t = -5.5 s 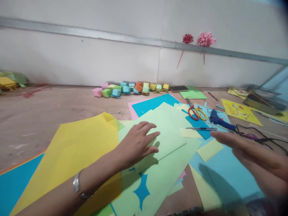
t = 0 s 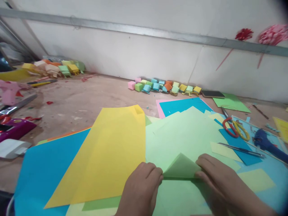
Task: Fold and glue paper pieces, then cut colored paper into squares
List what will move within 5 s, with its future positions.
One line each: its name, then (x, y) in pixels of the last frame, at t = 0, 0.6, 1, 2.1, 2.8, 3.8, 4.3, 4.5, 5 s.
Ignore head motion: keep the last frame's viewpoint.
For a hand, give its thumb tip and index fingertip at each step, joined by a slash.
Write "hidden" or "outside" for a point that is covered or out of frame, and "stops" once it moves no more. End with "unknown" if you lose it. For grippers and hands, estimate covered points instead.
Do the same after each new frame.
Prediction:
light green paper sheet: (181, 159) (183, 164) (185, 160) (182, 165) (182, 164) (184, 165) (186, 167) stops
left hand: (155, 175)/(159, 180) (152, 179)/(159, 179) (150, 173)/(159, 171) (146, 177)/(152, 183) (152, 174)/(156, 185) (163, 181)/(167, 174) unknown
right hand: (197, 168)/(200, 174) (204, 178)/(199, 183) (196, 164)/(200, 173) (191, 162)/(198, 175) stops

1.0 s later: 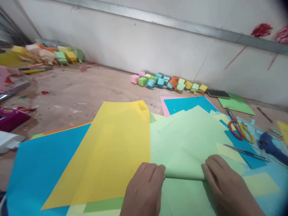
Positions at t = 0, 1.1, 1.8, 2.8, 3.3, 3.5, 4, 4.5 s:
light green paper sheet: (185, 159) (182, 163) (182, 163) (184, 163) (186, 165) (186, 165) (185, 165) (188, 162)
left hand: (157, 174)/(165, 172) (151, 177)/(158, 184) (158, 174)/(162, 186) (169, 182)/(174, 175) unknown
right hand: (203, 166)/(207, 175) (197, 164)/(204, 177) (197, 163)/(203, 177) (198, 162)/(203, 177) (197, 163)/(203, 176) (197, 163)/(203, 177) (197, 163)/(202, 177) (218, 176)/(220, 185)

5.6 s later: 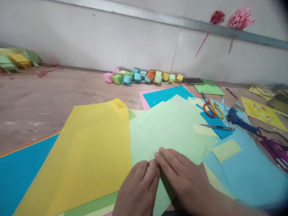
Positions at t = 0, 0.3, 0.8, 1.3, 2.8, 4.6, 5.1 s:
light green paper sheet: (171, 146) (170, 146) (171, 146) (173, 146) (179, 160) (184, 142) (187, 147)
left hand: (149, 182)/(160, 164) (147, 181)/(161, 162) (144, 180)/(151, 167) (150, 168)/(152, 167) (153, 170)/(157, 163) (143, 154)/(149, 151) (142, 154)/(147, 151)
right hand: (174, 171)/(160, 156) (191, 150)/(181, 137) (202, 174)/(189, 158) (198, 169)/(189, 158) (192, 173)/(180, 157) unknown

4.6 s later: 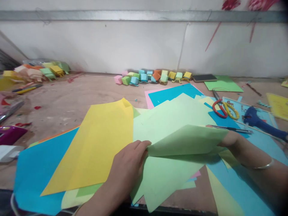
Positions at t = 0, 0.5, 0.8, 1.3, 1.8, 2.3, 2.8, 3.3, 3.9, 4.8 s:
light green paper sheet: (184, 142) (186, 147) (188, 149) (181, 142) (175, 143) (176, 144) (176, 144) (168, 140) (164, 137) (175, 134)
left hand: (143, 150)/(149, 148) (143, 150)/(149, 148) (145, 150)/(148, 153) (145, 149)/(142, 151) (144, 151)/(147, 159) (143, 160)/(153, 156) (145, 168)/(162, 156) (135, 175)/(147, 164) (121, 178)/(142, 162) (152, 152)/(153, 141)

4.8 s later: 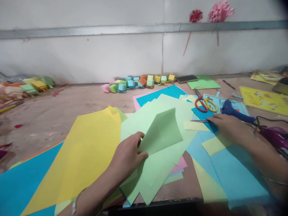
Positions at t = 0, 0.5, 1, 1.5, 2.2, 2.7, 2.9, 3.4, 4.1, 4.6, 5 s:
light green paper sheet: (162, 132) (165, 136) (160, 132) (159, 131) (158, 132) (157, 133) (157, 133) (157, 134) (155, 138) (154, 140) (155, 136)
slim metal craft knife: (208, 121) (201, 132) (198, 137) (200, 140) (197, 144) (190, 148) (188, 149) (179, 155) (163, 162) (139, 178) (186, 151)
left hand: (142, 152)/(142, 142) (141, 153)/(141, 154) (145, 148)/(143, 125) (171, 146)/(178, 136) unknown
right hand: (220, 121)/(207, 118) (216, 131)/(204, 128) (208, 134)/(192, 133) (209, 142)/(194, 138) (208, 148)/(193, 144) (200, 153)/(188, 149) (196, 154)/(184, 149) (182, 159)/(171, 154) (167, 170)/(158, 166) (146, 178)/(143, 179) unknown

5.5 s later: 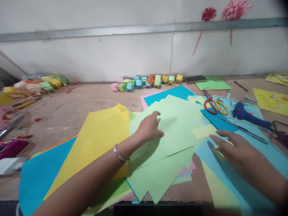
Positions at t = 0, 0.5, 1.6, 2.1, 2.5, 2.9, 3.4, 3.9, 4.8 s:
light green paper sheet: (166, 137) (197, 150) (171, 155) (166, 150) (166, 150) (165, 150) (166, 150) (166, 147) (169, 160)
slim metal craft knife: (244, 130) (244, 130) (244, 130) (244, 130) (244, 130) (244, 130) (244, 130) (244, 130) (227, 143)
left hand: (163, 133)/(161, 116) (165, 135)/(171, 140) (150, 161)/(156, 159) (151, 157)/(145, 139) (161, 161)/(165, 163) (156, 175)/(164, 161) (132, 183)/(149, 169) (150, 156)/(143, 132) (151, 170)/(160, 170)
right hand: (223, 146)/(211, 138) (224, 154)/(218, 132) (188, 160)/(188, 165) (185, 157)/(191, 167) (183, 158)/(181, 165) (187, 169)/(178, 160) (196, 172)/(185, 160) (209, 172)/(194, 160) (249, 149)/(234, 144)

